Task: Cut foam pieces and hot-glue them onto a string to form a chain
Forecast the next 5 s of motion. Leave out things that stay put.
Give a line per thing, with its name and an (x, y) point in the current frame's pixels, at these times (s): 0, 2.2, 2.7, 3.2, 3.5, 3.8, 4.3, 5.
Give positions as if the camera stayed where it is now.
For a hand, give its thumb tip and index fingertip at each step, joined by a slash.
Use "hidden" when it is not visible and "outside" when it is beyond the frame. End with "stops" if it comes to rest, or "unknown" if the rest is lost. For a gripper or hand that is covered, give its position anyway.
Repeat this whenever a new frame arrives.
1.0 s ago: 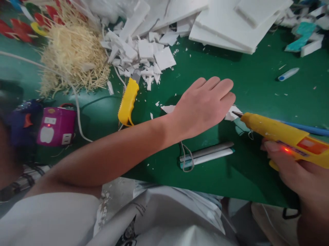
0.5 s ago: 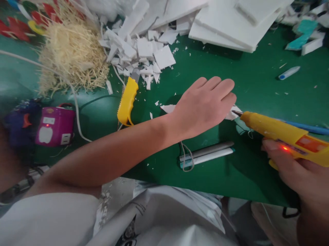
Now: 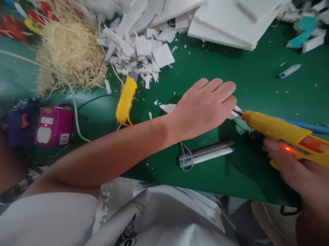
yellow hot glue gun: (289, 137) hidden (287, 133) (286, 134) (285, 134) (290, 132) (295, 132) (290, 136)
left hand: (226, 95)/(219, 108) (235, 110)/(246, 101) (232, 108)/(247, 100) (231, 109)/(248, 100) (231, 109)/(249, 100) (233, 109)/(248, 99) (223, 115)/(243, 92) (215, 116)/(234, 101)

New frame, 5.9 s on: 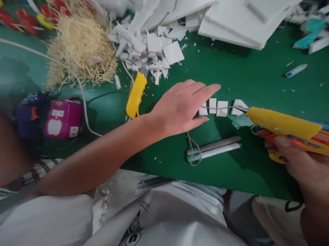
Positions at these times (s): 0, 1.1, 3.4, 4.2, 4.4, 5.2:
yellow hot glue gun: (289, 131) hidden (282, 132) (281, 131) (279, 129) (276, 129)
left hand: (202, 115)/(217, 92) (180, 113)/(193, 88) (213, 102)/(212, 109) (217, 96)/(211, 109) (218, 98)/(211, 108) (220, 101)/(211, 106)

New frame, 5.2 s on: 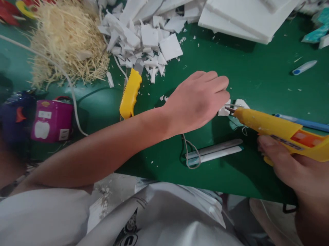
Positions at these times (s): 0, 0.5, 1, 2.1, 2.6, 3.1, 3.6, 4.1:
yellow hot glue gun: (283, 133) (283, 133) (284, 131) (282, 131) (282, 133) (284, 131) (285, 130) (291, 128)
left hand: (221, 101)/(211, 107) (220, 101)/(210, 108) (221, 101)/(210, 111) (222, 104)/(239, 93) (222, 105)/(243, 95) (222, 103)/(240, 91) (220, 107)/(242, 92) (216, 108)/(238, 87)
right hand: (262, 138)/(263, 145) (260, 142)/(266, 147) (260, 139)/(265, 139) (257, 137)/(262, 142) (255, 139)/(260, 142) unknown

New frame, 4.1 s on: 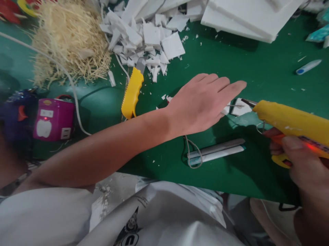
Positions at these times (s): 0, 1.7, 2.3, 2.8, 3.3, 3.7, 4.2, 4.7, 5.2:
yellow hot glue gun: (295, 128) (312, 132) (298, 134) (278, 128) (283, 129) (280, 128) (275, 129) (271, 126) (271, 126)
left hand: (219, 107)/(241, 86) (232, 113)/(262, 79) (212, 114)/(235, 84) (209, 114)/(232, 88) (207, 111)/(221, 86) (217, 109)/(232, 87) (203, 107)/(223, 84) (207, 103)/(228, 86) (207, 108)/(226, 87)
right hand: (263, 154)/(272, 142) (282, 142)/(271, 141) (265, 144)/(267, 142) (247, 134)/(252, 133) (257, 138)/(254, 133) (251, 136)/(249, 135) (243, 135)/(245, 132) (244, 132)/(245, 132) (240, 131)/(247, 132)

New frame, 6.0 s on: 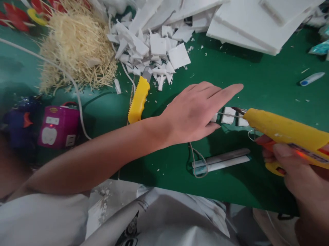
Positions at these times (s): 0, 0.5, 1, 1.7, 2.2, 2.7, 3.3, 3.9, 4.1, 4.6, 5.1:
yellow hot glue gun: (290, 135) (290, 137) (283, 143) (277, 139) (273, 139) (274, 140) (270, 139) stops
left hand: (224, 117)/(249, 95) (224, 114)/(258, 91) (215, 115)/(243, 89) (215, 107)/(234, 97) (217, 105)/(237, 97) (220, 105)/(243, 97) (217, 105)/(237, 93) (217, 105)/(237, 96) (217, 107)/(236, 95) (218, 107)/(239, 98) (214, 110)/(238, 96)
right hand: (264, 141)/(262, 141) (254, 149)/(256, 144) (256, 151)/(257, 146) (248, 145)/(250, 142) (242, 146)/(250, 145) (244, 151)/(254, 141) (244, 145)/(248, 151) (245, 144)/(249, 151) (243, 146)/(252, 152) (241, 147)/(248, 149) (241, 146)/(248, 146)

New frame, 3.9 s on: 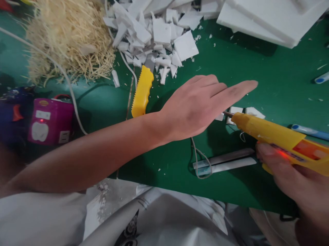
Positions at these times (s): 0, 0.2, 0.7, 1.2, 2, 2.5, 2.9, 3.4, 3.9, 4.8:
yellow hot glue gun: (284, 140) (285, 140) (283, 140) (285, 140) (286, 140) (292, 140) (290, 143) (287, 139) (297, 130) (280, 141)
gray pen: (224, 159) (224, 159) (224, 159) (224, 159) (224, 159) (224, 159) (224, 159) (224, 159) (242, 153) (224, 174)
white pen with teal cap: (226, 166) (226, 166) (226, 166) (226, 166) (226, 166) (226, 166) (226, 166) (226, 166) (243, 164) (224, 180)
left hand: (228, 102)/(250, 92) (228, 103)/(248, 91) (229, 104)/(252, 95) (223, 107)/(251, 92) (219, 118)/(246, 95) (220, 116)/(247, 98) (213, 114)/(236, 88) (207, 115)/(234, 85) (231, 170)/(223, 157) (204, 118)/(200, 106)
right hand: (256, 145)/(257, 152) (253, 147)/(260, 154) (251, 148)/(257, 150) (250, 147)/(257, 147) (254, 148)/(261, 143) (263, 144)/(264, 147) (258, 151)/(259, 148) (250, 146)/(258, 139) (262, 136)/(263, 135) (252, 148)/(253, 146)

